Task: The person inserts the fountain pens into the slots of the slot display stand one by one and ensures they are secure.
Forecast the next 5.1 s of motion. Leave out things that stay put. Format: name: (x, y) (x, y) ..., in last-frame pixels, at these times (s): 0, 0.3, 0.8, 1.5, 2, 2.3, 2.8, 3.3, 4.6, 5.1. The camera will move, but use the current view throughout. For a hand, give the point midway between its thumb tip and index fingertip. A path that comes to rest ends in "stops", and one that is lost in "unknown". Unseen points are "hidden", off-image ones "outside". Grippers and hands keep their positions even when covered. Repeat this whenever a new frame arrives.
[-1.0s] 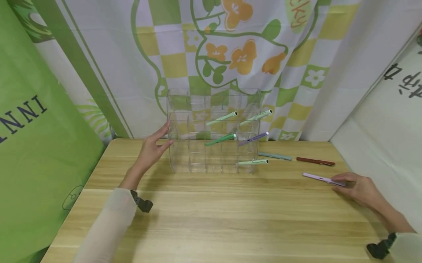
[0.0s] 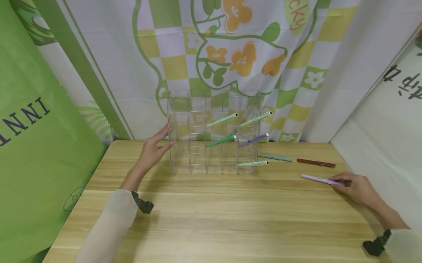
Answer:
light lilac fountain pen: (323, 180) (323, 180) (323, 177) (321, 174) (320, 166) (315, 161) (300, 156) (285, 155) (244, 159) (233, 160)
right hand: (333, 182) (332, 182) (333, 179) (332, 172) (330, 166) (326, 161) (313, 157) (298, 157) (254, 161) (242, 159)

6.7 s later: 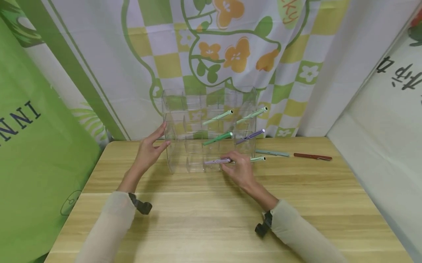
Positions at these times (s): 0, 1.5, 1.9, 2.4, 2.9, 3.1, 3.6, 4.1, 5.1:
right hand: (224, 161) (235, 156) (252, 154) (277, 150) (283, 153) (283, 154) (280, 155) stops

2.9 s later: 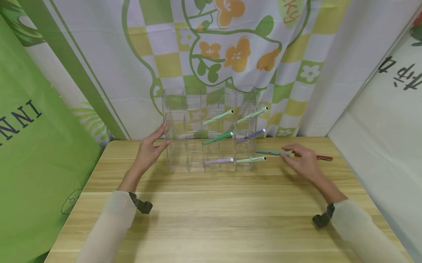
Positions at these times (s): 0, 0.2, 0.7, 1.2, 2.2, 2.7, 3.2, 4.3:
gray-teal fountain pen: (273, 153) (273, 153) (273, 153) (273, 153) (273, 155) (277, 156) (279, 154) (288, 146)
right hand: (284, 153) (283, 154) (280, 155) (279, 155) (281, 157) (283, 156) (286, 152) (294, 141)

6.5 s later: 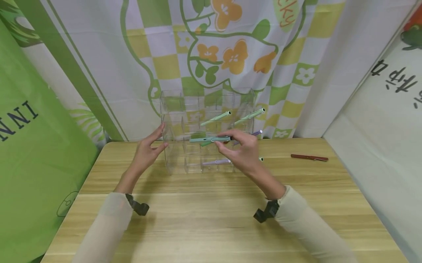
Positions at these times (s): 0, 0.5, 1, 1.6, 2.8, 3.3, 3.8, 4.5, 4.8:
gray-teal fountain pen: (210, 140) (198, 138) (188, 136) (185, 138) (181, 140) stops
right hand: (220, 139) (206, 137) (196, 135) (192, 136) (187, 137) (187, 137) (189, 135) (198, 139) (207, 143)

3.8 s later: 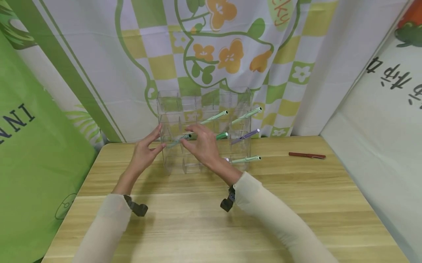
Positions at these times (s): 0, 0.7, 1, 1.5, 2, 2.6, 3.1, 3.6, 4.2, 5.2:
right hand: (186, 135) (195, 139) (205, 142) (222, 149) (243, 153) (270, 155) (283, 158) (293, 158) (305, 158) (310, 158)

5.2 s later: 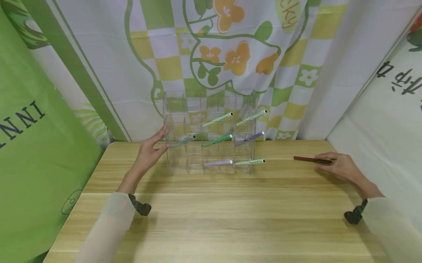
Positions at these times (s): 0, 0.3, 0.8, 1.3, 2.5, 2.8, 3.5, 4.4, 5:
red-brown fountain pen: (313, 160) (313, 160) (313, 161) (313, 164) (313, 167) (312, 167) (310, 162) (290, 158) (262, 167)
right hand: (316, 162) (317, 162) (317, 164) (317, 166) (319, 167) (318, 165) (318, 160) (305, 158) (277, 163)

